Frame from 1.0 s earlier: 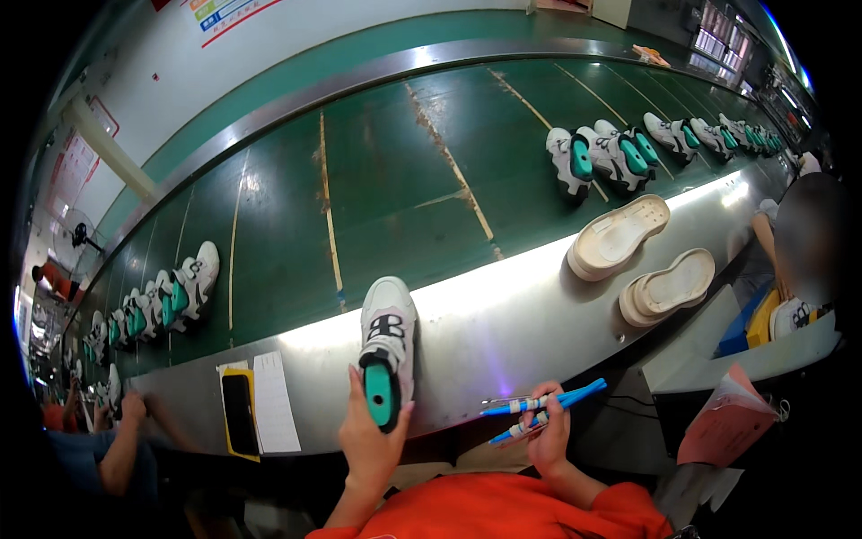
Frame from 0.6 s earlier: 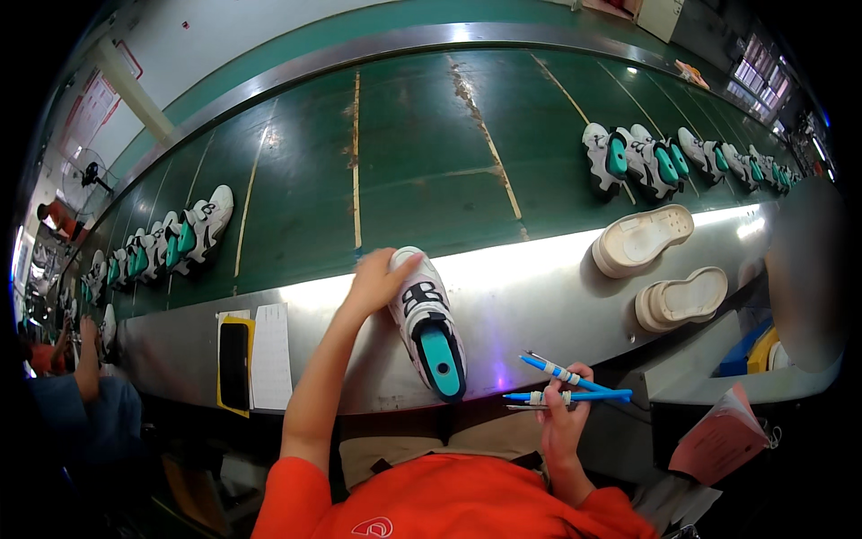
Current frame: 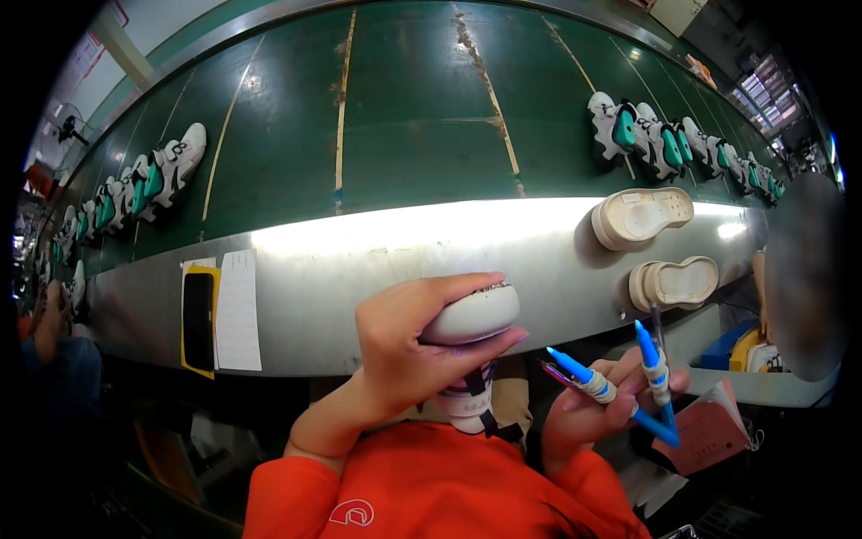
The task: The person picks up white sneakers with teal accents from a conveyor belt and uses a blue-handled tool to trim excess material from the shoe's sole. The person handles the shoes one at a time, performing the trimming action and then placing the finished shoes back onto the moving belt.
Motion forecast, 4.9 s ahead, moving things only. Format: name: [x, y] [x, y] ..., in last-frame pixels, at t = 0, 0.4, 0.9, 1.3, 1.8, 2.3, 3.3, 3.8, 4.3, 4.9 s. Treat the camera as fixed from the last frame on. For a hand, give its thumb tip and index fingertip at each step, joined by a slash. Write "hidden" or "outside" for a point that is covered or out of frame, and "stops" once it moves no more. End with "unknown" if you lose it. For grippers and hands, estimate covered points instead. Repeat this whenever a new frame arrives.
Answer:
white sneaker with teal insert: [470, 348] [477, 343] [493, 346] [437, 293] [440, 342] [459, 349] [470, 333] [470, 303] [464, 276] [479, 286]
bunch of blue pens and trimming tools: [622, 388] [596, 393] [624, 366] [624, 356] [583, 363] [617, 382] [607, 434] [665, 383] [689, 317] [572, 376]
left hand: [511, 331]/[496, 280] [508, 331]/[500, 279] [515, 333]/[507, 287] [463, 228]/[433, 205] [441, 427]/[431, 381] [463, 413]/[474, 388] [489, 415]/[492, 314] [505, 372]/[489, 235] [495, 355]/[469, 207] [487, 401]/[503, 370]
right hand: [623, 393]/[653, 370] [610, 405]/[652, 375] [639, 422]/[681, 349] [651, 355]/[649, 329] [603, 349]/[587, 345] [647, 370]/[619, 367] [628, 456]/[600, 423] [612, 403]/[599, 365] [728, 312]/[690, 292] [592, 365]/[573, 364]

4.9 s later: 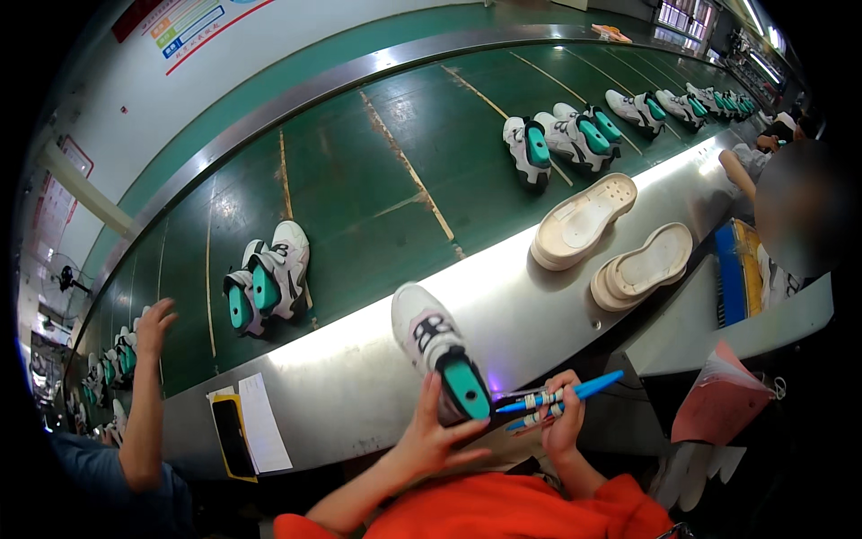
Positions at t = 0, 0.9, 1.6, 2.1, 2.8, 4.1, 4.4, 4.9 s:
white sneaker with teal insert: [439, 353] [530, 149] stops
white sneaker with teal insert: [282, 269] [281, 273] [355, 359] [393, 353] [358, 415] [376, 367] [407, 397] [392, 410]
bunch of blue pens and trimming tools: [555, 402] [550, 392] [534, 400] [535, 394] [557, 415] [587, 362] [555, 384] [559, 389]
left hand: [484, 447]/[484, 418] [303, 309]/[264, 308] [375, 409]/[314, 372] [365, 296]/[356, 293] [444, 392]/[418, 355] [411, 330]/[384, 305] [400, 340]/[365, 319] [455, 462]/[462, 474]
right hand: [571, 385]/[554, 390] [565, 378]/[549, 382] [548, 381]/[531, 387] [540, 381]/[541, 375] [542, 426]/[600, 393] [602, 357]/[620, 327] [575, 355]/[567, 360] [579, 364]/[562, 370]

